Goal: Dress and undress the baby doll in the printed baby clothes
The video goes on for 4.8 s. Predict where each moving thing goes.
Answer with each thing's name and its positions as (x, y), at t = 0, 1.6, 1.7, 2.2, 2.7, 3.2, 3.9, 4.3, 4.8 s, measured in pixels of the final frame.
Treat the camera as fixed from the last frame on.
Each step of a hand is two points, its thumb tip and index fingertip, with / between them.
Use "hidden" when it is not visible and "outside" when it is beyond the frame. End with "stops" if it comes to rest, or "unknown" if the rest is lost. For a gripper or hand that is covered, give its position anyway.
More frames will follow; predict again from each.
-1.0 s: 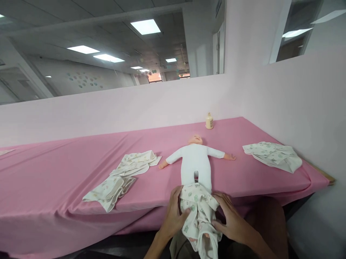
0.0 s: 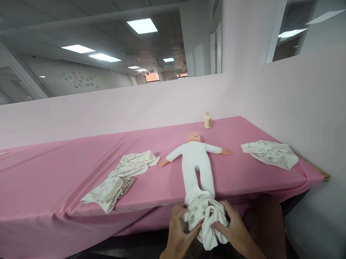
green-printed baby pants: (205, 217) (201, 255) (198, 253) (209, 212) (208, 201) (226, 212) (231, 221) (240, 221) (236, 243)
left hand: (197, 223)/(188, 212) outside unknown
right hand: (215, 223)/(213, 210) outside outside (251, 210)/(265, 214) (241, 162)/(246, 170) (229, 184)/(225, 171) (249, 179)/(234, 170) (249, 145)/(246, 143) (246, 193)/(230, 184)

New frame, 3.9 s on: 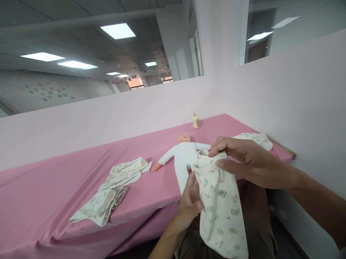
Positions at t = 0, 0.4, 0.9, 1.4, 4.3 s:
green-printed baby pants: (221, 205) (228, 205) (225, 226) (223, 215) (226, 129)
white baby shirt with yellow print: (126, 173) (126, 173) (126, 173) (126, 173) (133, 164)
left hand: (201, 201)/(201, 169) (204, 231)/(230, 202) (220, 219)/(223, 206) (222, 206)/(219, 185) (126, 160)/(128, 163)
right hand: (219, 162)/(209, 158) (224, 137)/(222, 136) (226, 177)/(215, 173) (222, 218)/(210, 203) (221, 147)/(219, 146)

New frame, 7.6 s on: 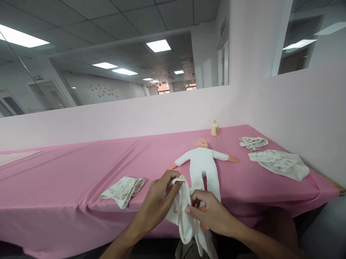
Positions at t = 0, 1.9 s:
white baby shirt with yellow print: (185, 212) (219, 246)
left hand: (180, 180)/(180, 183) (201, 248)/(194, 251)
right hand: (188, 206)/(192, 209) (219, 221)/(227, 237)

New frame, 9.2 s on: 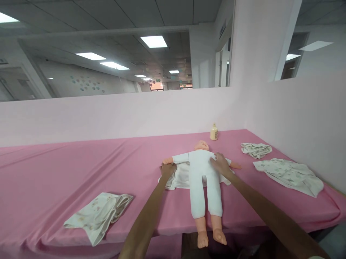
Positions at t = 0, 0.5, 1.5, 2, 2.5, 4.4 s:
white baby shirt with yellow print: (181, 176) (175, 178) (177, 174) (176, 171) (181, 168) (219, 172)
left hand: (174, 164)/(173, 164) (172, 161)/(171, 161) (182, 151)/(179, 148) (188, 171)/(190, 171) (202, 153)/(202, 154) (229, 155)/(225, 157)
right hand: (210, 158)/(211, 155) (174, 162)/(172, 154) (178, 161)/(176, 158) (190, 154)/(187, 155) (240, 169)/(242, 173) (228, 154)/(228, 156)

